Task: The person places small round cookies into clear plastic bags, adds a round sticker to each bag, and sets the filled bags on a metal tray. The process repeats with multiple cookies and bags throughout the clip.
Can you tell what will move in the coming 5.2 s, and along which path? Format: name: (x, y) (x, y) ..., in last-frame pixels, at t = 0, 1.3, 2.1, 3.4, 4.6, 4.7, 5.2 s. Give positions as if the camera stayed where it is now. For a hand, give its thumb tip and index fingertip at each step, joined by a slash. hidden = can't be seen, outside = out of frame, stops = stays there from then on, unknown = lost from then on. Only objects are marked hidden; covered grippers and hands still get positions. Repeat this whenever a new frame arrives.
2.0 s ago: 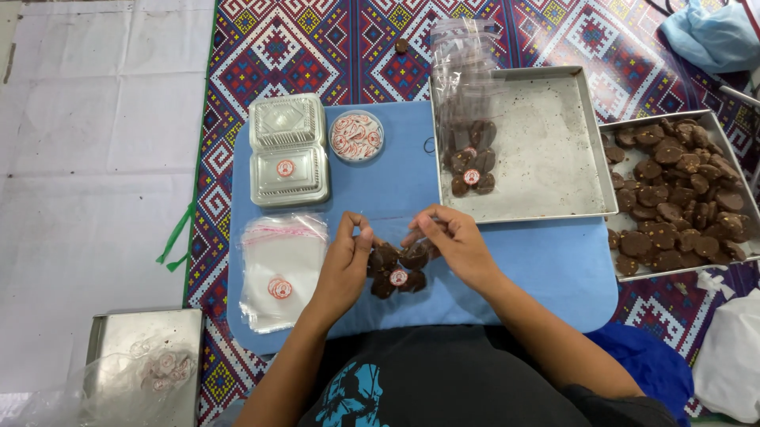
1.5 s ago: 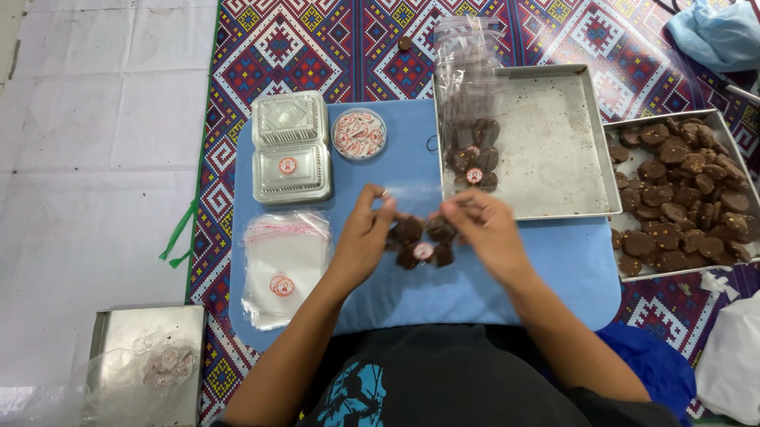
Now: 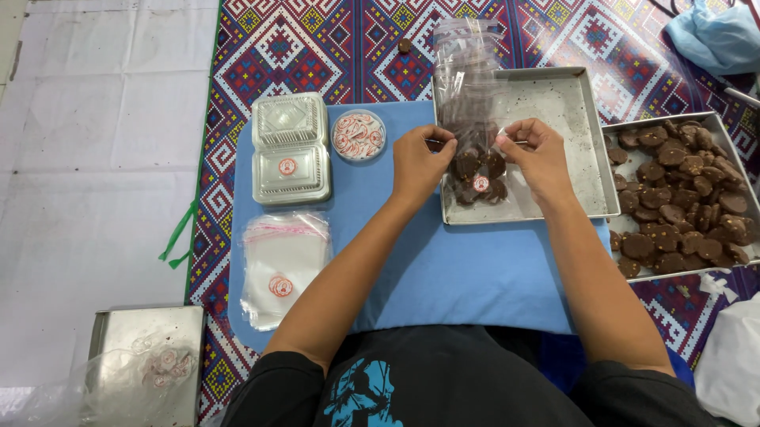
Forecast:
clear plastic bag with round sticker: (284, 270) (284, 270) (284, 270) (293, 269) (380, 209) (372, 219) (384, 220)
left hand: (454, 140)/(451, 139) (455, 121)/(447, 122) (324, 212)/(319, 196) (272, 261)/(266, 261) (401, 248)/(390, 216) (397, 255)/(387, 222) (387, 251)/(387, 235)
right hand: (499, 140)/(505, 134) (470, 181)/(487, 174) (464, 191)/(485, 186) (537, 198)/(550, 194) (414, 238)/(427, 221) (404, 257)/(414, 229) (419, 269)/(405, 257)

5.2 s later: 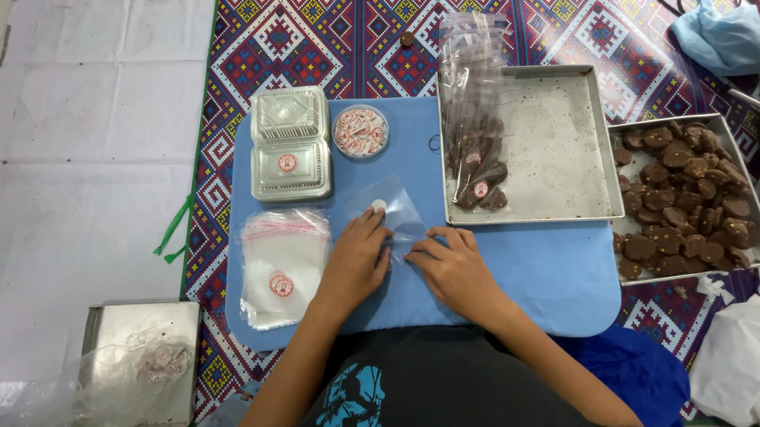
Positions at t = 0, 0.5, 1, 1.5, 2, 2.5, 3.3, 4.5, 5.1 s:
clear plastic bag with round sticker: (387, 218) (387, 214) (389, 214) (397, 214) (395, 217) (398, 216) (403, 215) stops
round chocolate cookie: hidden hidden hidden hidden hidden hidden (472, 225) (402, 202) (406, 188)
left hand: (389, 250)/(390, 234) (391, 247)/(386, 233) (391, 240)/(387, 232) (392, 234)/(390, 228) (383, 229)/(379, 206) (384, 227)/(382, 207) (391, 234)/(391, 220) (402, 245)/(381, 202) (407, 245)/(379, 205)
right hand: (422, 268)/(408, 256) (425, 264)/(410, 248) (422, 264)/(406, 245) (426, 261)/(400, 233) (658, 211)/(652, 193) (639, 258)/(651, 238) (481, 233)/(487, 216) (411, 261)/(409, 223) (409, 241)/(402, 202)

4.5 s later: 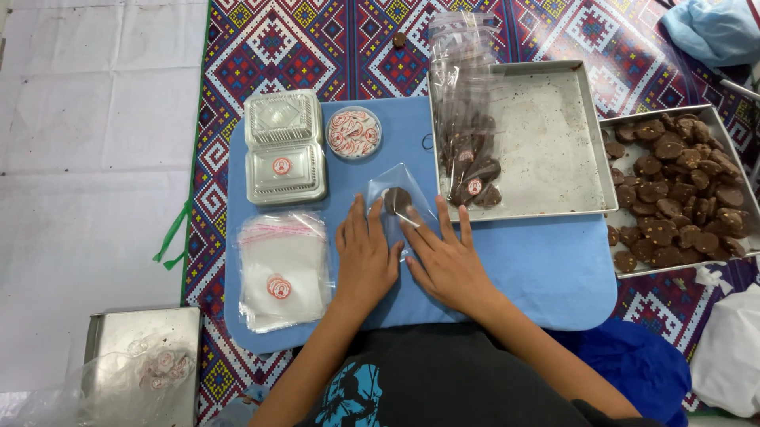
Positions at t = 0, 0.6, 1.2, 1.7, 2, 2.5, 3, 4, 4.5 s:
round chocolate cookie: (398, 200) (402, 187) stops
round chocolate cookie: hidden hidden hidden hidden hidden hidden hidden (403, 228) (382, 207)
left hand: (399, 243)/(377, 201) (404, 244)/(375, 203) (403, 246)/(376, 204) (421, 241)/(399, 189) (421, 246)/(400, 194) (404, 249)/(390, 208) (401, 253)/(395, 237) (401, 257)/(380, 213) (404, 259)/(367, 209)
right hand: (408, 260)/(405, 222) (405, 240)/(398, 200) (409, 237)/(401, 200) (687, 138)/(690, 119) (669, 157)/(694, 142) (661, 153)/(684, 150) (682, 151)/(694, 148) (428, 264)/(414, 241) (405, 247)/(395, 209)

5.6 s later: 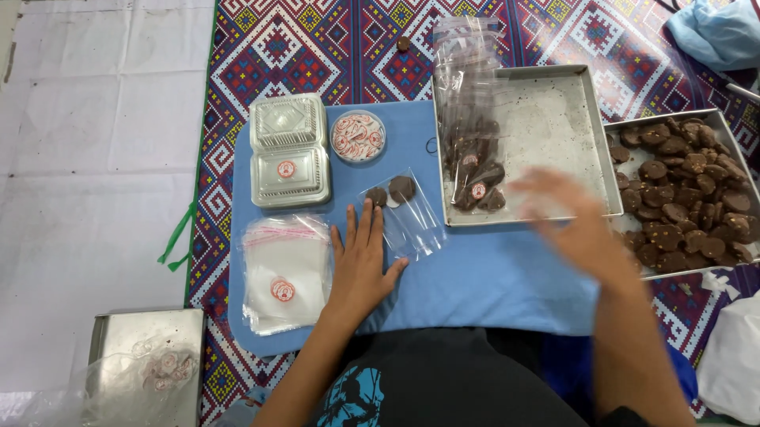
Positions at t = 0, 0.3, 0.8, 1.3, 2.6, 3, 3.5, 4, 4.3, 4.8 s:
round chocolate cookie: hidden hidden hidden hidden (401, 219) (388, 213) stops
round chocolate cookie: hidden hidden hidden hidden hidden hidden hidden hidden (635, 201) (486, 225)
left hand: (405, 262)/(375, 210) (406, 260)/(376, 208) (406, 259)/(376, 205) (407, 259)/(379, 205) (404, 260)/(370, 204) (404, 260)/(375, 202) (406, 258)/(393, 208) (405, 256)/(392, 208) (406, 256)/(392, 208) (406, 253)/(384, 203)
right hand: (522, 210)/(513, 190) (671, 137)/(676, 133) (619, 142)/(644, 130) (682, 134)/(683, 130) (428, 255)/(414, 227) (419, 259)/(399, 228) (651, 167)/(645, 159) (621, 202)/(640, 185) (627, 206)/(640, 198) (495, 239)/(494, 225)

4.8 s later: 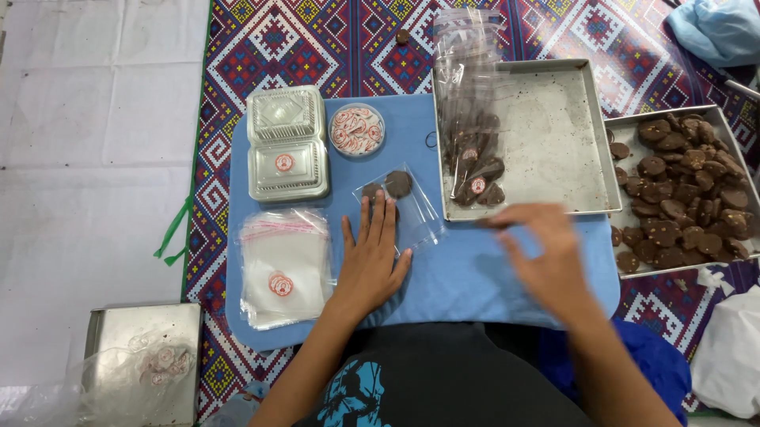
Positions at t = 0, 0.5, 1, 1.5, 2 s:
round chocolate cookie: (489, 222) (421, 224) (413, 213) (413, 203) (414, 204)
left hand: (409, 250)/(387, 200) (404, 250)/(380, 198) (404, 250)/(383, 200) (404, 252)/(385, 202) (390, 250)/(398, 233)
right hand: (498, 236)/(498, 222) (429, 240)/(427, 231) (416, 263)/(416, 228) (410, 255)/(412, 217) (704, 194)/(694, 192)

